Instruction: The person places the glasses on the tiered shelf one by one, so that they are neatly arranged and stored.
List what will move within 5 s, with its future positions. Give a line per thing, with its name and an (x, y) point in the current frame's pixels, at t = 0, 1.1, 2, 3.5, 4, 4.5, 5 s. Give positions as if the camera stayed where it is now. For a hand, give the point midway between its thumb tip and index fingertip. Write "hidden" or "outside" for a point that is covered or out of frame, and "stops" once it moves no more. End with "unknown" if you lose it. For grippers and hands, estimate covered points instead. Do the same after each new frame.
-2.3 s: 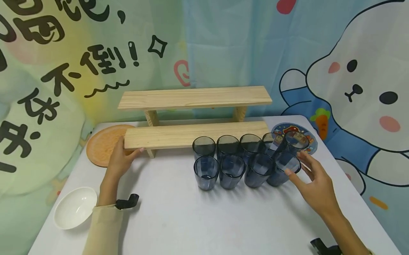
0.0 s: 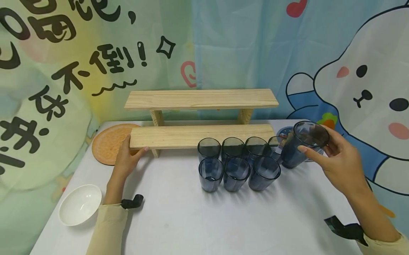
blue translucent glass: (303, 145) (275, 89) (268, 80) (272, 79) stops
right hand: (312, 135) (279, 82) (273, 72) (289, 140) (272, 164) (269, 166) (269, 166)

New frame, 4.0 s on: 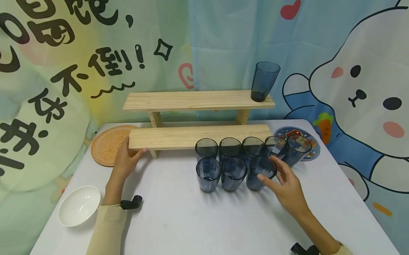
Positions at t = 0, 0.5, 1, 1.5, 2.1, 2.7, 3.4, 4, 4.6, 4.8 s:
blue translucent glass: (261, 174) (261, 174) (261, 174) (269, 167) (271, 118) (246, 88) (236, 84) stops
right hand: (269, 164) (266, 165) (266, 166) (274, 157) (277, 108) (249, 78) (239, 76) (239, 74) (242, 72) (243, 73)

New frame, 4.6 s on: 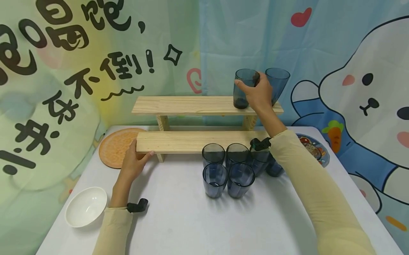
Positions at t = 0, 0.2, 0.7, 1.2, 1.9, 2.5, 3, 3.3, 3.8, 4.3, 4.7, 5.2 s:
blue translucent glass: (240, 180) (240, 180) (240, 180) (240, 180) (240, 180) (241, 180) (241, 180) (241, 181) (248, 152) (230, 106) (219, 92) (212, 89)
right hand: (251, 77) (251, 78) (259, 85) (259, 131) (245, 170) (244, 172) (244, 173) (245, 172) (252, 141) (234, 95) (222, 85) (215, 82)

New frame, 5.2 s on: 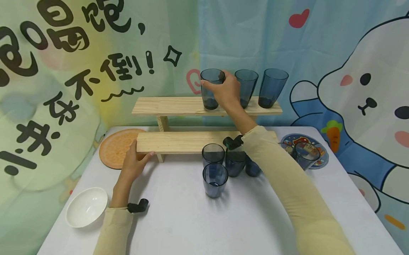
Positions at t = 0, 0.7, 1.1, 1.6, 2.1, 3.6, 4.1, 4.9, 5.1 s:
blue translucent glass: (215, 180) (215, 180) (215, 180) (215, 180) (215, 180) (215, 179) (215, 179) (206, 160) (201, 138)
right hand: (214, 82) (217, 77) (218, 77) (219, 77) (222, 87) (219, 173) (219, 173) (210, 150) (205, 127)

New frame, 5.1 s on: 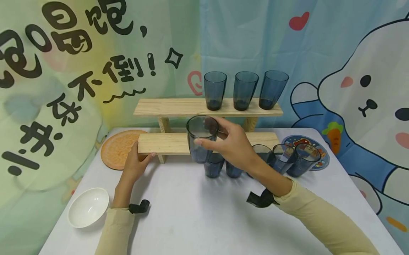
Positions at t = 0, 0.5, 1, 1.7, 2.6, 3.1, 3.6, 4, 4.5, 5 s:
blue translucent glass: (202, 139) (187, 104) (186, 95) (186, 91) stops
right hand: (206, 128) (192, 94) (191, 84) (189, 80) (193, 84) (208, 92) (284, 126) (309, 144) (312, 151) (310, 154)

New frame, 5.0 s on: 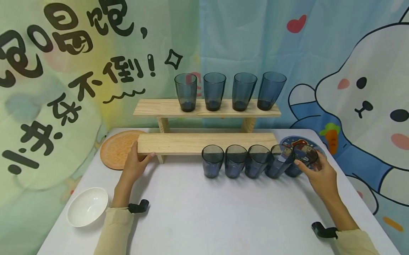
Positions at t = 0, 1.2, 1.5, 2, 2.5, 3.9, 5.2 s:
blue translucent glass: (301, 161) (269, 123) (236, 119) (183, 117) (154, 104) (156, 92) (156, 93)
right hand: (308, 155) (273, 115) (241, 110) (186, 109) (158, 95) (162, 82) (281, 129)

